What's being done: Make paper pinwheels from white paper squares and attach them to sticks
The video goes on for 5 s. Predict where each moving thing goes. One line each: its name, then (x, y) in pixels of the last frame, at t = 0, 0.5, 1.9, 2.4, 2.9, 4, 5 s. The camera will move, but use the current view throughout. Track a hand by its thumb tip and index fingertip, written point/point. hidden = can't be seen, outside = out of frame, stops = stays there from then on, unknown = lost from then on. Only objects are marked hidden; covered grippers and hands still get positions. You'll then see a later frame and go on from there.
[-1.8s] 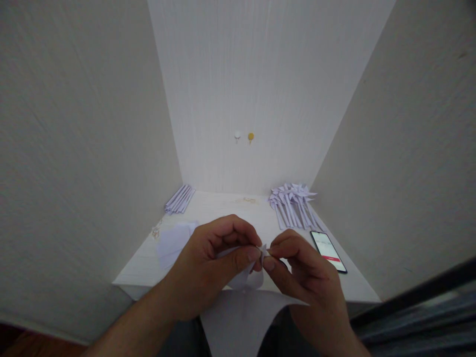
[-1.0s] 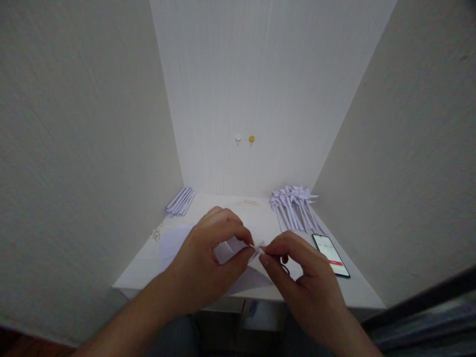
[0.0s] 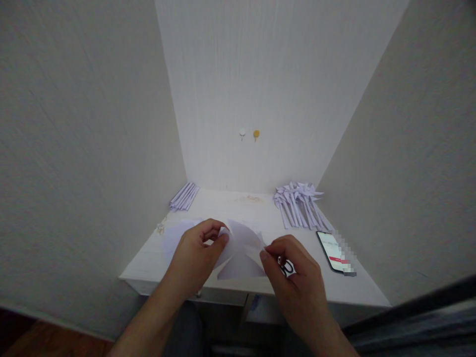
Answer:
white paper pinwheel head: (241, 252) (244, 283) (245, 298) (244, 298) (245, 299) (248, 298) (246, 282)
left hand: (233, 234)/(231, 235) (244, 250)/(248, 264) (251, 262)/(249, 265) (251, 263)/(249, 262) (251, 266)/(251, 260) (253, 262)/(255, 257) (250, 252)/(259, 252)
right hand: (266, 251)/(267, 263) (259, 258)/(258, 266) (259, 269)/(262, 278) (258, 268)/(261, 277) (260, 267)/(262, 277) (261, 266)/(263, 277) (262, 264)/(268, 278)

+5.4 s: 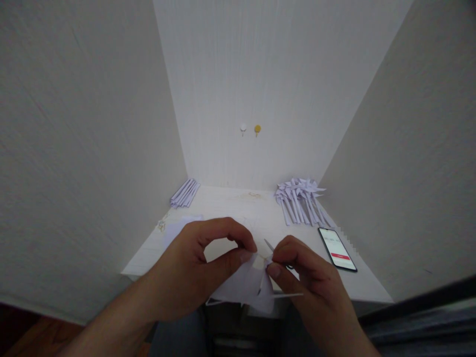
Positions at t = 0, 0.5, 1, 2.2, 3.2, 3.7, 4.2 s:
white paper pinwheel head: (251, 284) (252, 287) (252, 292) (253, 293) (253, 290) (252, 286) (249, 257)
left hand: (251, 249)/(255, 259) (254, 253)/(258, 259) (253, 255)/(257, 264) (255, 253)/(260, 259) (254, 260)/(260, 260) (257, 257)/(259, 257) (233, 217)/(233, 214)
right hand: (268, 263)/(275, 281) (267, 263)/(271, 278) (268, 264)/(270, 277) (269, 262)/(265, 277) (265, 265)/(268, 274) (269, 267)/(268, 276) (274, 255)/(274, 265)

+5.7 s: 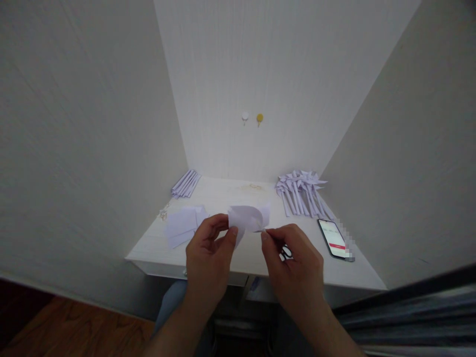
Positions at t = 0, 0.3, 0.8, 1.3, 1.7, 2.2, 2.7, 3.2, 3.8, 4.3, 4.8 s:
white paper pinwheel head: (247, 219) (248, 225) (248, 231) (243, 240) (244, 240) (237, 244) (238, 253) (241, 253) (242, 245) (242, 224) (240, 220)
left hand: (238, 226)/(231, 219) (234, 225)/(235, 215) (231, 231)/(237, 230) (229, 246)/(237, 245) (230, 240)/(239, 237) (225, 231)/(231, 237) (234, 234)/(240, 240) (234, 232)/(239, 237) (234, 232)/(239, 235) (230, 221)/(233, 216) (221, 212)/(244, 217)
right hand: (266, 234)/(263, 239) (261, 239)/(260, 246) (258, 239)/(257, 247) (256, 243)/(257, 253) (256, 248)/(254, 259) (253, 248)/(252, 259) (254, 241)/(253, 253) (257, 240)/(257, 254) (259, 238)/(259, 254) (259, 229)/(255, 240) (256, 233)/(250, 234)

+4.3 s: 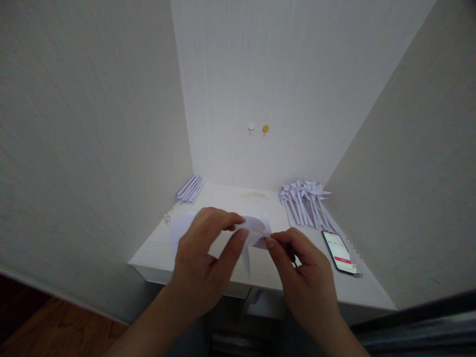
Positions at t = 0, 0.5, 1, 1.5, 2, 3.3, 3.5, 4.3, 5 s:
white paper pinwheel head: (253, 233) (249, 228) (252, 229) (257, 227) (260, 235) (236, 237) (232, 232) (246, 225) (243, 226)
left hand: (242, 229)/(246, 224) (232, 220)/(252, 225) (242, 227)/(248, 217) (250, 235)/(253, 221) (264, 247)/(263, 226) (229, 230)/(232, 231) (226, 227)/(228, 228) (238, 219)/(242, 215) (238, 222)/(241, 222)
right hand: (269, 238)/(265, 249) (265, 242)/(259, 243) (261, 245)/(259, 252) (260, 240)/(257, 250) (264, 246)/(260, 252) (236, 236)/(235, 240) (229, 233)/(231, 237) (248, 224)/(241, 226) (242, 222)/(244, 234)

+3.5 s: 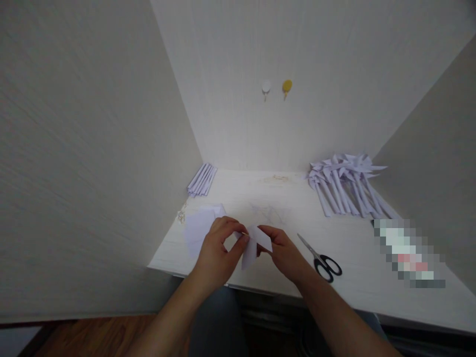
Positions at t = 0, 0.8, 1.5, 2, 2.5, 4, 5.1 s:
white paper pinwheel head: (254, 242) (272, 234) (268, 237) (269, 250) (269, 234) (268, 198) (348, 217)
left hand: (244, 235)/(248, 236) (260, 225)/(266, 221) (261, 230)/(266, 231) (261, 244)/(267, 246) (260, 226)/(263, 228) (221, 175)/(216, 171) (253, 197)/(259, 203)
right hand: (250, 243)/(252, 248) (274, 232)/(265, 230) (267, 232)/(271, 246) (267, 246)/(269, 258) (258, 264)/(267, 211) (263, 198)/(260, 200) (336, 223)/(325, 214)

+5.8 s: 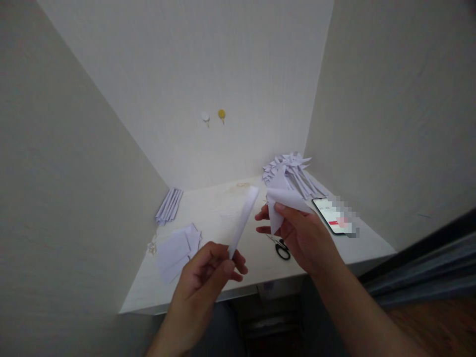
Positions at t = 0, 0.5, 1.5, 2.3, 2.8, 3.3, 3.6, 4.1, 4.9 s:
white paper pinwheel head: (281, 200) (273, 206) (265, 214) (248, 245) (274, 218) (280, 209) (283, 204) (272, 203) (252, 218)
rolled white paper stick: (235, 242) (228, 247) (233, 252) (156, 240) (175, 272) (216, 268) (232, 267) (240, 268) (261, 272)
left hand: (230, 258)/(233, 264) (237, 245)/(238, 240) (238, 244)/(235, 248) (143, 232)/(171, 232) (185, 272)/(189, 268) unknown
right hand: (274, 202)/(267, 203) (263, 212)/(259, 208) (255, 223)/(254, 220) (241, 256)/(241, 250) (262, 225)/(259, 224) (271, 214)/(261, 208) (273, 209)/(267, 207) (265, 209)/(263, 209) (245, 224)/(252, 194)

